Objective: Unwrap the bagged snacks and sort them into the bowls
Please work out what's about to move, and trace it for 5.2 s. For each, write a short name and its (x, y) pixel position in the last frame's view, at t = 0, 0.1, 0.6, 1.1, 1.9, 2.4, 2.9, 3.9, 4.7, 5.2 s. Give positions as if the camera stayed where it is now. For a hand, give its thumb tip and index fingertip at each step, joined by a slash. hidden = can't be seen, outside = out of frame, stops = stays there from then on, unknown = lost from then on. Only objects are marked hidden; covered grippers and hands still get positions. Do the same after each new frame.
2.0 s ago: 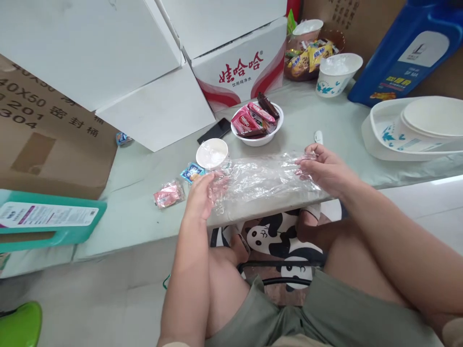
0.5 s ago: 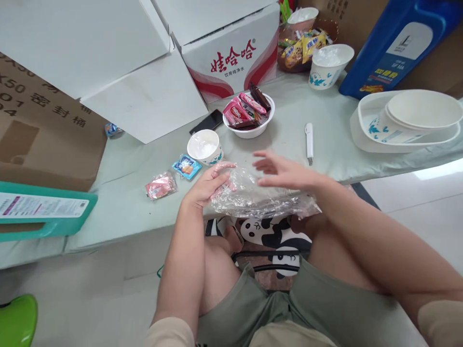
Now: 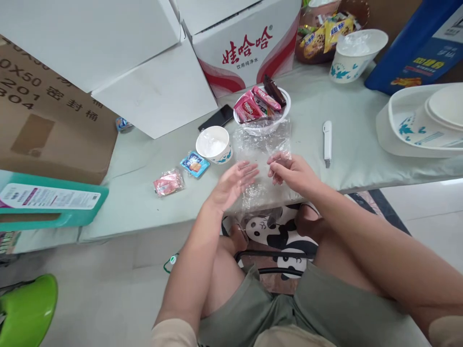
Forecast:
clear plastic wrap sheet: (262, 159) (261, 159) (265, 182) (265, 183) (263, 170) (259, 167) (261, 167) (264, 169) (263, 166) (202, 136)
left hand: (242, 167)/(247, 163) (255, 170)/(253, 167) (254, 164)/(247, 163) (244, 167)/(243, 169) (247, 166)/(237, 149) (250, 163)/(248, 161) (240, 158)/(240, 162) (254, 170)/(254, 164) (266, 171)/(257, 158) (193, 145)/(196, 138)
right hand: (267, 166)/(268, 165) (269, 163)/(265, 160) (275, 172)/(267, 159) (279, 154)/(277, 149) (269, 166)/(277, 156) (270, 165)/(269, 161) (284, 159)/(280, 165) (271, 183)/(267, 182) (268, 166)/(274, 169) (270, 164)/(270, 168)

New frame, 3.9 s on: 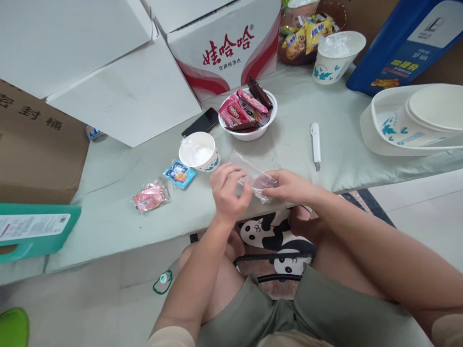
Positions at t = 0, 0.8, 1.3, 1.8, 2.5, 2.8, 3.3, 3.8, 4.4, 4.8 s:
clear plastic wrap sheet: (255, 178) (254, 175) (185, 147) hidden hidden hidden hidden hidden hidden hidden
blue snack packet: (179, 174) (179, 174) (179, 174) (179, 174) (180, 170) (190, 187) (264, 160) (270, 158) (267, 159) (265, 158)
clear plastic wrap sheet: (178, 173) (178, 173) (178, 173) (178, 173) (189, 181) (195, 186) (270, 157) (278, 158) (275, 160) (273, 157)
white utility knife: (315, 145) (315, 145) (315, 145) (315, 145) (315, 145) (315, 145) (320, 140) (323, 142) (316, 142) (302, 149)
left hand: (244, 180)/(244, 174) (257, 181)/(246, 166) (175, 157)/(178, 149) (203, 136)/(207, 130) (190, 175)/(183, 164) (171, 180)/(190, 167) (266, 165)/(263, 151) (276, 166)/(265, 150) stops
right hand: (263, 193)/(259, 192) (259, 176)/(265, 178) (261, 173)/(261, 177) (260, 174)/(260, 178) (258, 179)/(257, 182) (286, 151)/(281, 149) (316, 148)/(320, 144) (310, 128)/(306, 145) (290, 145)/(295, 142) (275, 148)/(282, 154)

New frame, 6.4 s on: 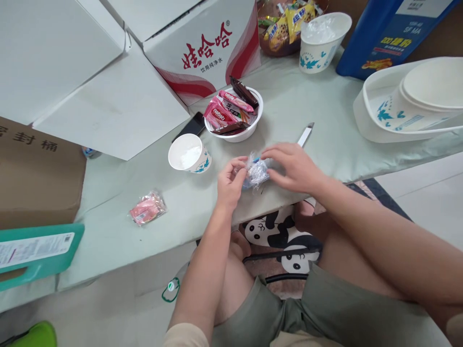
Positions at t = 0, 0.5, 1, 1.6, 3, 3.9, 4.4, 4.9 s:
blue snack packet: (256, 173) (251, 175) (252, 181) (251, 181) (246, 189) (254, 194) (266, 197) (254, 102)
clear plastic wrap sheet: (255, 172) (234, 177) (261, 176) (256, 179) (230, 189) (232, 193) (236, 198) (246, 195)
left hand: (245, 168)/(243, 168) (216, 175)/(207, 172) (208, 187)/(202, 178) (214, 179)/(218, 178) (201, 168)/(202, 171) (197, 167)/(198, 170) (193, 167)/(195, 170) (197, 166)/(200, 169)
right hand: (270, 168)/(260, 158) (266, 172)/(259, 173) (294, 149)/(287, 146) (278, 152)/(274, 156) (250, 178)/(239, 177) (262, 197)/(253, 182) (270, 201)/(267, 192) (252, 110)/(257, 107)

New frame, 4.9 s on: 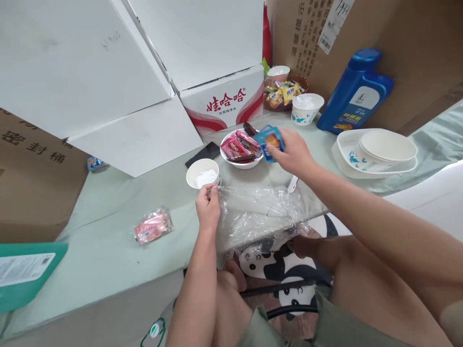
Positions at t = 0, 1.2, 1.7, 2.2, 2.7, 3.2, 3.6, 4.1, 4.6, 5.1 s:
blue snack packet: (270, 143) (251, 151) stops
clear plastic wrap sheet: (258, 214) (257, 216) (270, 218) (262, 214) (269, 201) (272, 209) (275, 205) (274, 202) (272, 205) (253, 223)
left hand: (218, 186)/(218, 189) (224, 191)/(223, 191) (229, 193)/(216, 179) (231, 190)/(221, 191) (225, 197)/(223, 188) (240, 201)/(233, 196) (235, 201)/(229, 199) (222, 198)/(224, 192) (236, 203)/(228, 185) (229, 214)/(228, 188)
right hand: (267, 147)/(270, 145) (286, 200)/(275, 195) (298, 174)/(291, 185) (289, 190)/(288, 185) (304, 165)/(304, 172) (294, 176)/(298, 176) (301, 172)/(302, 164) (307, 176)/(310, 171) (328, 165)/(330, 155) (254, 215)/(248, 203)

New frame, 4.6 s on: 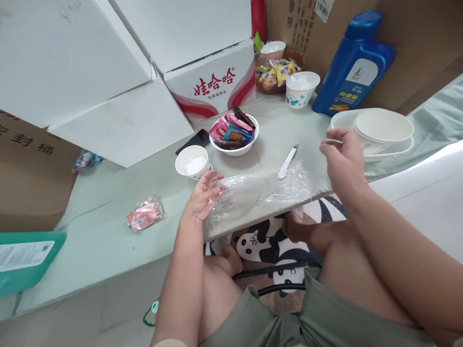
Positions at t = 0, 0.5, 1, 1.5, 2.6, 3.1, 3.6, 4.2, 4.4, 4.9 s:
clear plastic wrap sheet: (259, 192) (238, 210) (244, 183) (244, 182) (250, 199) (249, 194) (250, 198) (251, 201) (248, 197) (248, 190)
left hand: (222, 190)/(215, 172) (213, 200)/(214, 175) (245, 193)/(244, 186) (231, 187)/(216, 170) (239, 196)/(235, 199) (236, 188)/(234, 181) (239, 191)/(238, 187) (237, 200)/(234, 192) (234, 193)/(232, 182) (248, 195)/(247, 196)
right hand: (315, 149)/(318, 138) (240, 202)/(235, 190) (249, 173)/(261, 177) unknown

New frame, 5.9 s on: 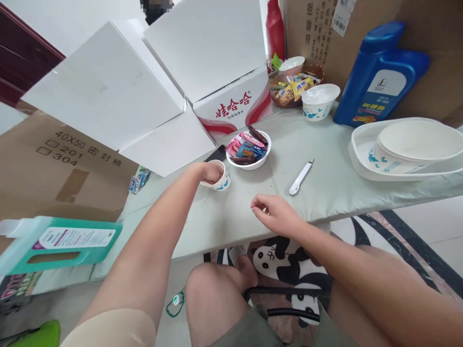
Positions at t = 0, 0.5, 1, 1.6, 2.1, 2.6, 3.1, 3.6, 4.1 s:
white utility knife: (302, 177) (302, 177) (302, 174) (305, 168) (268, 189) (262, 192) (302, 179) (316, 174) (317, 174)
pink snack in clear plastic wrap: (172, 217) (172, 217) (170, 215) (263, 188) (254, 188) (246, 187) (244, 193) (247, 204) (255, 204)
left hand: (229, 158)/(226, 156) (177, 193)/(174, 187) (178, 211)/(178, 200) (268, 190)/(271, 182) (255, 192)/(259, 183) (246, 190)/(249, 182) (246, 195)/(243, 186) (247, 201)/(238, 191) (248, 197)/(247, 201)
right hand: (255, 209)/(254, 213) (277, 189)/(275, 184) (289, 185)/(292, 188) (306, 191)/(301, 166) (283, 202)/(266, 184) (282, 202)/(263, 189) (310, 187)/(303, 179) (293, 185)/(286, 177) (263, 211)/(259, 200)

